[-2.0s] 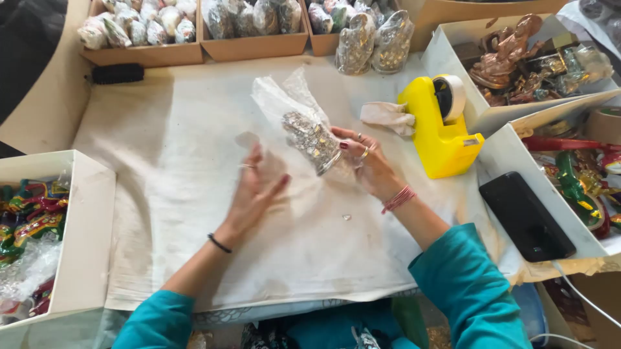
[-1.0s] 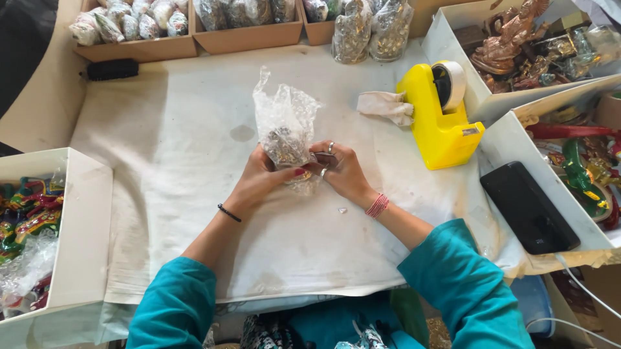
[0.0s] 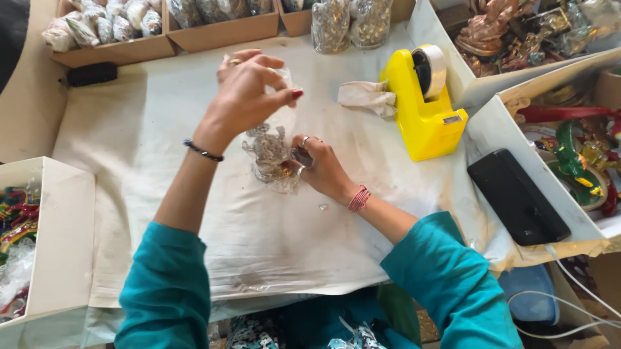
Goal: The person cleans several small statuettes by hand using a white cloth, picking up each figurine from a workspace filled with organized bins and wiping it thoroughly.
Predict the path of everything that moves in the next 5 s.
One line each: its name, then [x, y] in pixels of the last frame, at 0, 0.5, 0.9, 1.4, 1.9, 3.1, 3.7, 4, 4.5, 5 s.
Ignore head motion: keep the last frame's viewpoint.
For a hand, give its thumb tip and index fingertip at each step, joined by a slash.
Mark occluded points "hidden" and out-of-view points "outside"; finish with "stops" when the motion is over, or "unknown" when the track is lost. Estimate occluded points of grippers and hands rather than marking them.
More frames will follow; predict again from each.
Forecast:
silver statuette in bubble wrap: [270, 155] [270, 155] [268, 149] [271, 146] [268, 143] [272, 158] [298, 182] [303, 182] [297, 182] [294, 181]
left hand: [296, 101]/[288, 100] [296, 106]/[279, 87] [261, 145]/[221, 90] [283, 167]/[258, 137] [276, 168]/[258, 138] [258, 160]/[280, 155] [285, 176]/[306, 177] [292, 178]/[311, 178] [290, 178]/[307, 170] [287, 173]/[304, 165]
right hand: [288, 164]/[297, 150] [286, 167]/[293, 151] [285, 165]/[291, 150] [292, 164]/[295, 149] [287, 170]/[288, 157] [284, 171]/[294, 139] [308, 160]/[300, 136] [301, 155]/[305, 129] [311, 148]/[303, 137] [301, 157]/[296, 139]

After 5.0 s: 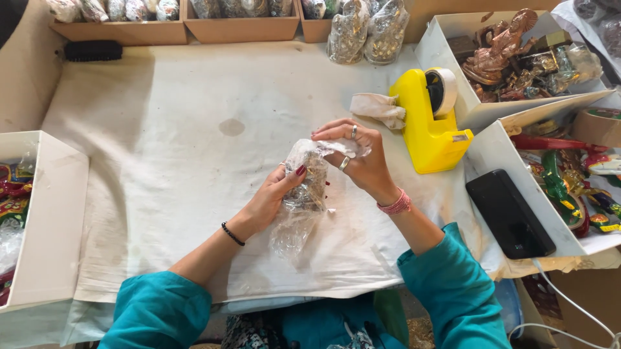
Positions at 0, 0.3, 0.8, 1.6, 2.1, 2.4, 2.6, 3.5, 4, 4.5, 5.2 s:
silver statuette in bubble wrap: [307, 178] [309, 182] [315, 187] [295, 165] [292, 171] [287, 171] [292, 181] [298, 177] [293, 170] [294, 164] [278, 154]
left hand: [300, 170]/[314, 163] [303, 175]/[315, 162] [313, 185]/[320, 167] [281, 159]/[290, 144] [285, 161]/[297, 155] [268, 153]/[303, 155] [272, 160]/[316, 165] [292, 171]/[298, 155] [295, 169]/[289, 151] [287, 157]/[288, 143] [282, 151]/[277, 139]
right hand: [319, 154]/[317, 136] [324, 168]/[320, 116] [332, 156]/[322, 141] [309, 170]/[297, 160] [324, 177]/[308, 175] [348, 138]/[352, 115] [318, 167]/[314, 123] [318, 169]/[307, 158] [311, 167]/[304, 150] [317, 170]/[303, 159] [299, 189]/[284, 168]

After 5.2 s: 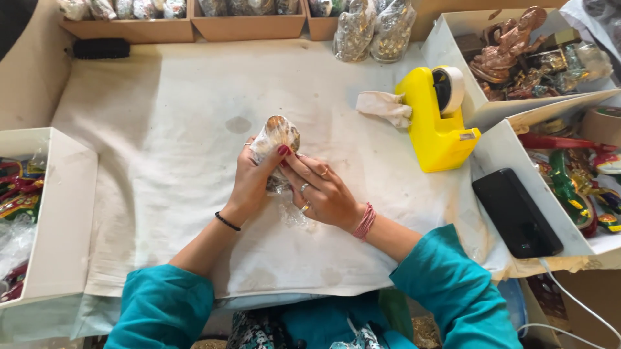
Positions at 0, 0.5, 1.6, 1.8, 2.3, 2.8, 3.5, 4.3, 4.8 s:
silver statuette in bubble wrap: [276, 150] [282, 158] [293, 163] [293, 159] [277, 146] [279, 153] stops
strip of clear tape: hidden hidden hidden hidden hidden hidden [458, 111] [465, 126] [464, 133]
left hand: [280, 147]/[276, 136] [286, 155]/[277, 139] [291, 164]/[285, 141] [293, 163]/[285, 140] [281, 151]/[273, 132] [287, 154]/[271, 129] [295, 162]/[273, 127] stops
right hand: [297, 185]/[282, 164] [314, 173]/[313, 157] [305, 173]/[312, 172] [309, 174]/[310, 173] [308, 183]/[286, 162] [503, 88]/[505, 67] [464, 120]/[472, 116] [477, 138]/[479, 140] [472, 143]/[473, 142]

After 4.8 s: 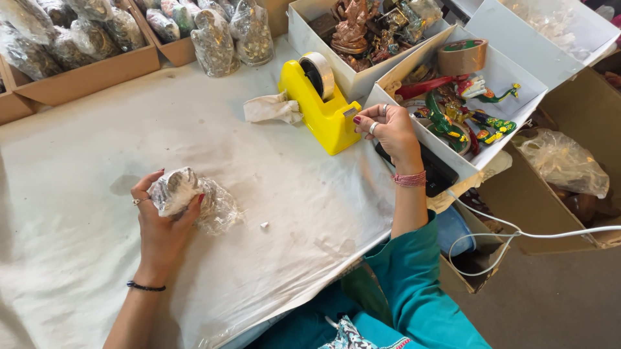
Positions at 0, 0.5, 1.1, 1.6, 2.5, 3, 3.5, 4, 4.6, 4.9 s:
silver statuette in bubble wrap: [180, 194] [179, 194] [174, 191] [151, 189] [163, 185] [172, 188] [175, 190] [176, 190] [168, 191] [144, 193]
strip of clear tape: [349, 112] [350, 120] [333, 131] [177, 169] [172, 186] hidden hidden hidden hidden hidden
left hand: [199, 199]/[161, 174] [200, 199]/[160, 174] [195, 196]/[157, 171] [169, 186]/[137, 175] [181, 188]/[144, 173] [196, 199]/[151, 174] [203, 208]/[146, 173] [187, 192]/[156, 184] [193, 200]/[144, 173] [164, 192]/[137, 171]
right hand: [358, 119]/[360, 117] [353, 123]/[355, 120] [355, 139]/[344, 126] [198, 169]/[190, 162] [180, 185]/[180, 182] [200, 188]/[199, 173] [193, 198]/[208, 185] [195, 201]/[195, 186] [202, 213]/[203, 186] [192, 185]/[187, 157]

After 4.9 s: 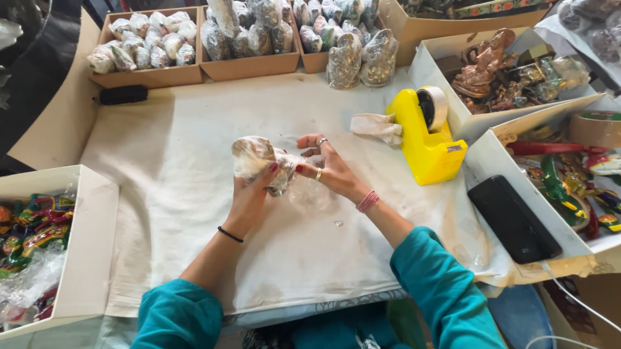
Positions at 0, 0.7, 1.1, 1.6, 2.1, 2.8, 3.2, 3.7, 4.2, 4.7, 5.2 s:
silver statuette in bubble wrap: [262, 163] [284, 161] [294, 175] [285, 174] [302, 177] [294, 173] stops
left hand: [276, 167]/[262, 145] [237, 158]/[261, 137] [292, 203]/[287, 171] [293, 187]/[284, 158] [304, 197]/[301, 171] [297, 193]/[297, 170] [299, 196]/[299, 173] [295, 193]/[297, 170] [301, 201]/[302, 179] [299, 195]/[298, 172] [296, 198]/[296, 170]
right hand: [297, 169]/[300, 146] [295, 178]/[299, 137] [300, 194]/[292, 138] [328, 138]/[326, 109] [385, 107]/[362, 112] [317, 150]/[320, 142] [319, 179]/[301, 175] [322, 151]/[326, 140] [308, 181]/[299, 170] [306, 160]/[315, 159] [302, 174]/[305, 153]

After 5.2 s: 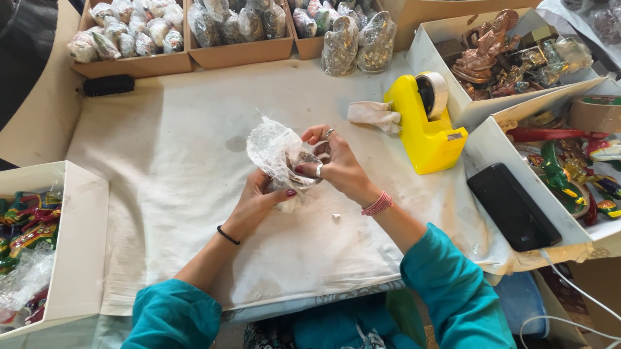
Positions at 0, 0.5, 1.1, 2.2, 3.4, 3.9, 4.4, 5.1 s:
silver statuette in bubble wrap: [293, 167] [296, 165] [279, 161] [275, 156] [298, 151] [292, 153] [293, 154] [298, 161]
left hand: [293, 192]/[292, 163] [298, 190]/[290, 154] [286, 177]/[273, 157] [283, 177]/[266, 152] [247, 127]/[251, 106] [284, 157]/[287, 125] [282, 150]/[287, 134] [277, 157]/[290, 155]
right hand: [299, 167]/[301, 146] [305, 166]/[298, 147] [300, 165]/[295, 167] [289, 176]/[284, 159] [296, 166]/[297, 154] [296, 172]/[299, 164] [288, 177]/[308, 153] [282, 183]/[296, 140]

